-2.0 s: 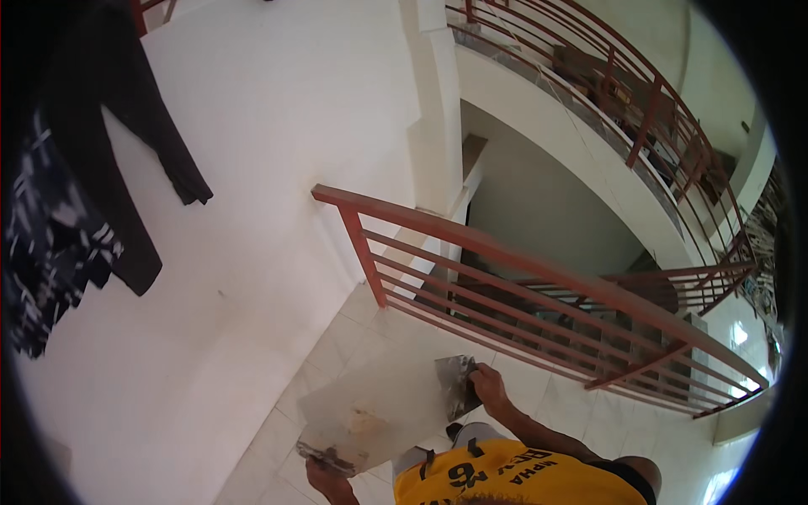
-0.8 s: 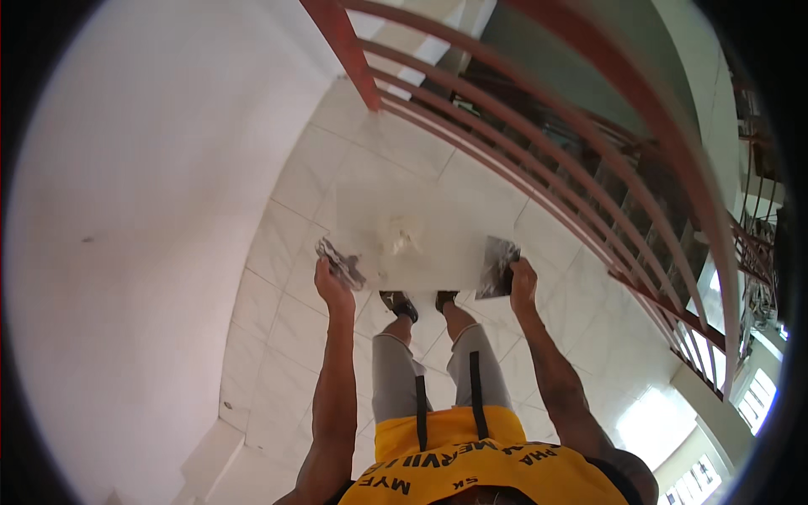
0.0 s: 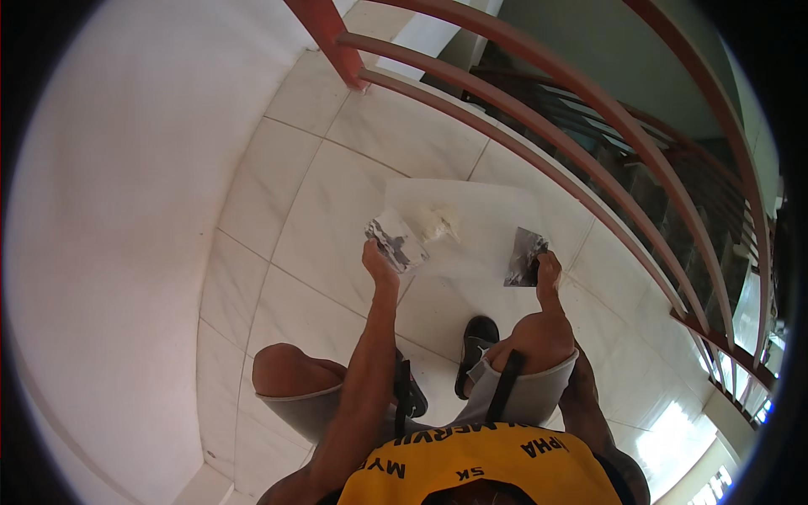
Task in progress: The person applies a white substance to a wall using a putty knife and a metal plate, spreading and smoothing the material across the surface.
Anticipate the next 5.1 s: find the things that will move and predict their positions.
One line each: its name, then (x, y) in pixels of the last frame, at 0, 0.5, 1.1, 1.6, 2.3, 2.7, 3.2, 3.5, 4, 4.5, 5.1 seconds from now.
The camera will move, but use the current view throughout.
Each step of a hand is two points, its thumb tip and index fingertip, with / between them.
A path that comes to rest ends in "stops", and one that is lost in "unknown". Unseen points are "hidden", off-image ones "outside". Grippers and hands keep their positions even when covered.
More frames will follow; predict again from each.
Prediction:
translucent white plastic sheet: (460, 230) (516, 251) stops
putty-coated light metal plate: (396, 241) (412, 230) (396, 228) (423, 233) (498, 186) (569, 205) (541, 205) (569, 247) (559, 235) (493, 185) (490, 218)
dark metal putty scraper: (525, 258) (535, 245) (515, 250) (541, 250) (609, 220) (585, 279) (646, 275) (625, 252) (611, 270) (573, 269) (508, 260)
left hand: (374, 239)/(381, 237) (389, 227)/(396, 229) (377, 220)/(385, 219) (404, 224)/(411, 224) (472, 158)/(486, 165) (559, 206)/(575, 210) (519, 176)/(537, 168) (558, 211)/(575, 205) (541, 199)/(555, 192) (459, 156)/(477, 154) (458, 184)/(473, 166)
right hand: (542, 255)/(540, 260) (552, 246)/(549, 249) (534, 247)/(532, 248) (558, 252)/(553, 249) (624, 236)/(618, 216) (624, 307)/(607, 304) (672, 294)/(671, 270) (664, 228)/(657, 218) (628, 247)/(650, 233) (584, 266)/(580, 263) (516, 274)/(508, 262)

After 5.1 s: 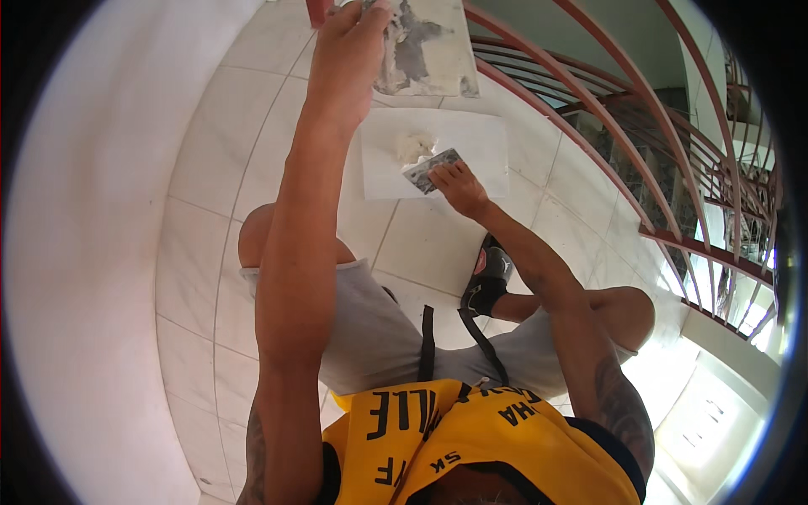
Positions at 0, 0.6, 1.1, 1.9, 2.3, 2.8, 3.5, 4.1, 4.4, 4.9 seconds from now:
putty-coated light metal plate: (424, 45) (418, 42) (394, 39) (445, 57) (445, 64) (424, 40) (404, 42) (418, 63) (452, 67) (432, 50)
dark metal putty scraper: (432, 170) (431, 164) (462, 164) (493, 73) (505, 90) (420, 168) (443, 174) (509, 121) (536, 72) (516, 101)
left hand: (388, 3)/(400, 1) outside (357, 13)/(368, 16) (425, 41)/(438, 44) (420, 39)/(433, 41) (393, 16)/(401, 12) (371, 22)/(384, 21) (393, 41)/(404, 44) (421, 42)/(435, 45) (399, 24)/(414, 26)
right hand: (444, 185)/(433, 172) (443, 179)/(432, 168) (478, 166)/(467, 162) (527, 104)/(519, 69) (534, 124)/(521, 94) (433, 185)/(424, 167) (462, 179)/(455, 176) (524, 136)/(518, 140) (553, 110)/(552, 80) (530, 129)/(521, 113)

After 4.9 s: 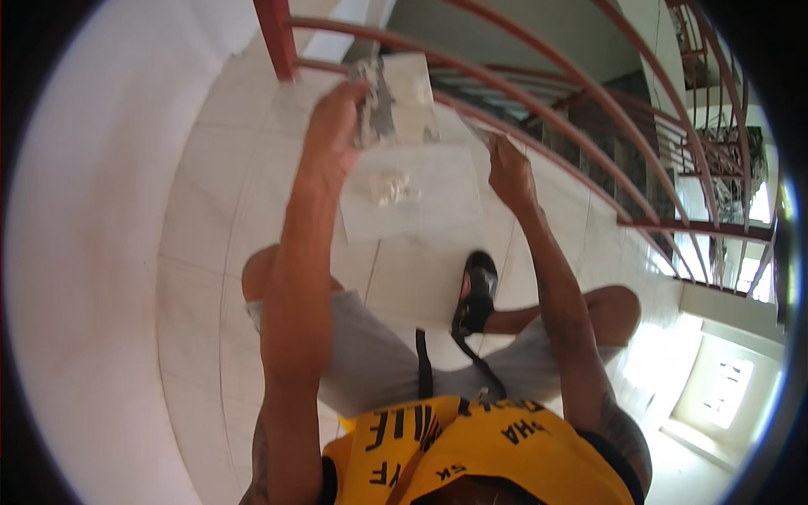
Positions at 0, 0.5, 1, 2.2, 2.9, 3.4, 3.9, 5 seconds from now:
putty-coated light metal plate: (395, 101) (399, 103) (421, 110) (382, 134) (399, 123) (410, 106) hidden hidden
dark metal putty scraper: (477, 131) (439, 227) (433, 219) (469, 152) (450, 128) (505, 101) hidden hidden
left hand: (363, 81)/(377, 79) (368, 77)/(378, 75) (392, 80)/(401, 80) (351, 105)/(367, 100) (367, 97)/(384, 93) (376, 80)/(388, 75) unknown
right hand: (493, 155)/(483, 142) (446, 239)/(446, 231) (438, 231)/(440, 226) (479, 168)/(477, 154) (469, 159)/(461, 128) (523, 124)/(515, 112) unknown

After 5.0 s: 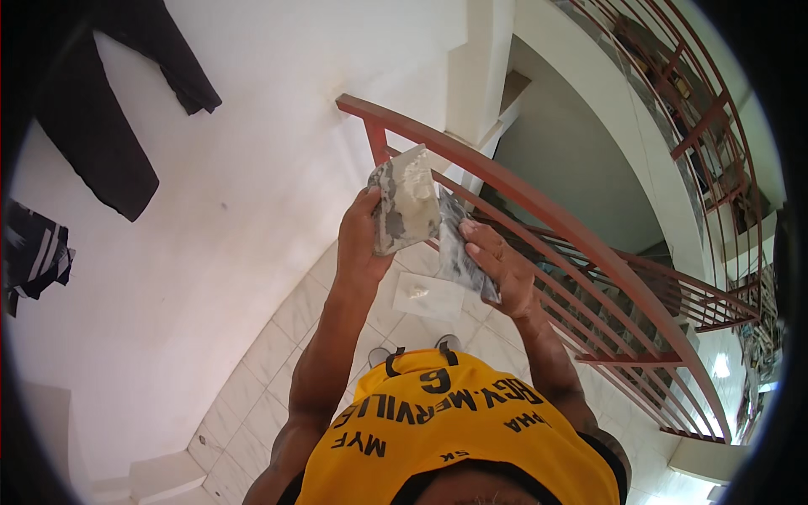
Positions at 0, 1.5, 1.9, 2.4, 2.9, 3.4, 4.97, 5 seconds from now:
putty-coated light metal plate: (405, 199) (372, 264) (347, 234) (346, 225) (320, 214) (356, 229) (323, 260) (327, 261)
dark metal putty scraper: (462, 246) (404, 242) (429, 248) (367, 244) (419, 244) (388, 241) (401, 198) (403, 194)
left hand: (378, 190)/(395, 182) (356, 240)/(374, 231) (323, 225)/(336, 216) (337, 228)/(350, 218) (291, 221)/(300, 216) (333, 249)/(329, 233) (308, 270)/(310, 256) (308, 264)/(313, 251)
right hand: (471, 272)/(467, 246) (412, 214)/(399, 218) (440, 235)/(429, 230) (399, 250)/(380, 235) (443, 246)/(432, 238) (413, 241)/(403, 234) (415, 221)/(407, 205) (415, 221)/(409, 207)

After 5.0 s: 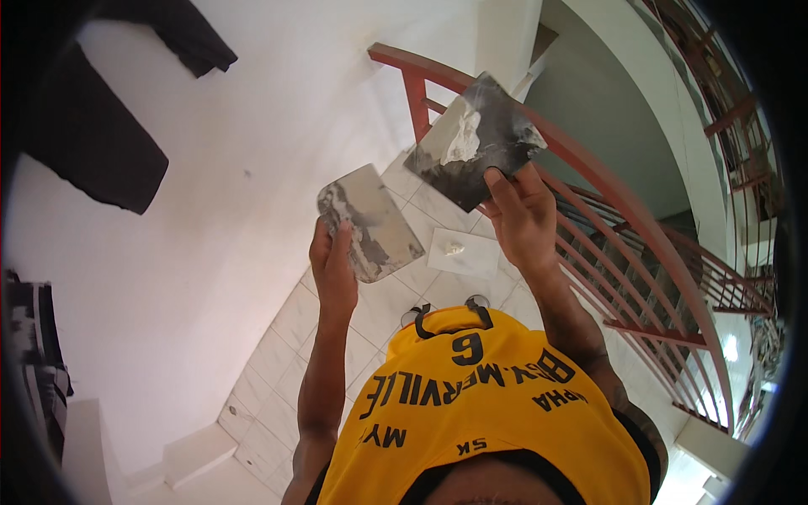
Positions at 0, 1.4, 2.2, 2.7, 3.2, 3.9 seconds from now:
putty-coated light metal plate: (370, 223) (309, 245) (308, 229) (294, 224) (293, 226) (262, 315)
dark metal putty scraper: (475, 143) (416, 224) (365, 221) (319, 235) (346, 238) (361, 179)
left hand: (347, 227)/(352, 211) (288, 235)/(302, 223) (287, 209)/(306, 199) (283, 199)/(306, 192) (273, 211)/(295, 197) (241, 310)/(255, 284)
right hand: (490, 177)/(481, 159) (431, 241)/(425, 227) (403, 240)/(366, 222) (360, 266)/(314, 249) (387, 245)/(354, 234) (372, 180)/(369, 181)

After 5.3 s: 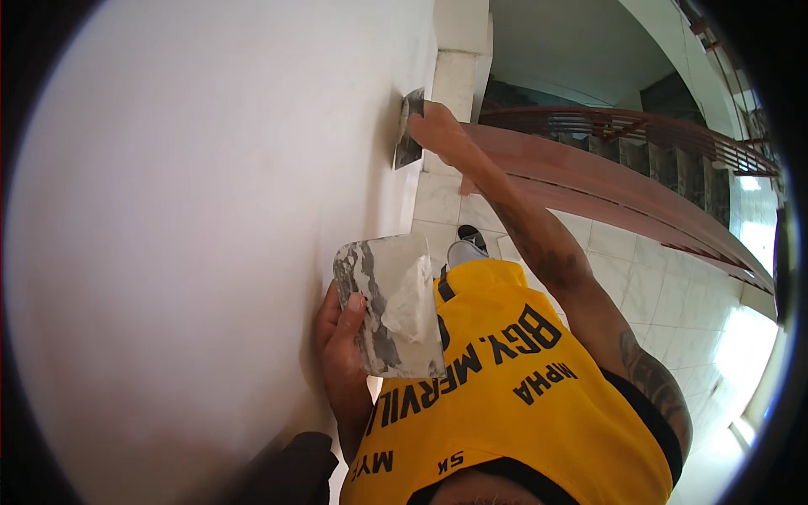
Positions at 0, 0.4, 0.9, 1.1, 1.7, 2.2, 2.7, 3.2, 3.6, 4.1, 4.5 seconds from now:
putty-coated light metal plate: (390, 306) (388, 305) (382, 305) (380, 305) (373, 305) (372, 302) (373, 300) (372, 301) (371, 297) stops
dark metal putty scraper: (409, 129) (393, 115) (407, 159) (400, 145) (365, 176) (401, 153) (383, 159) (392, 140) (388, 180) (394, 162) (387, 195)
right hand: (415, 118)/(416, 126) (394, 137)/(399, 133) (412, 175)/(415, 172) (409, 159)/(413, 159) (379, 208)/(372, 178) (404, 155)/(409, 158) (394, 172)/(399, 163) (390, 148)/(397, 146) (410, 197)/(399, 176) (404, 182)/(398, 154) (407, 210)/(394, 183)

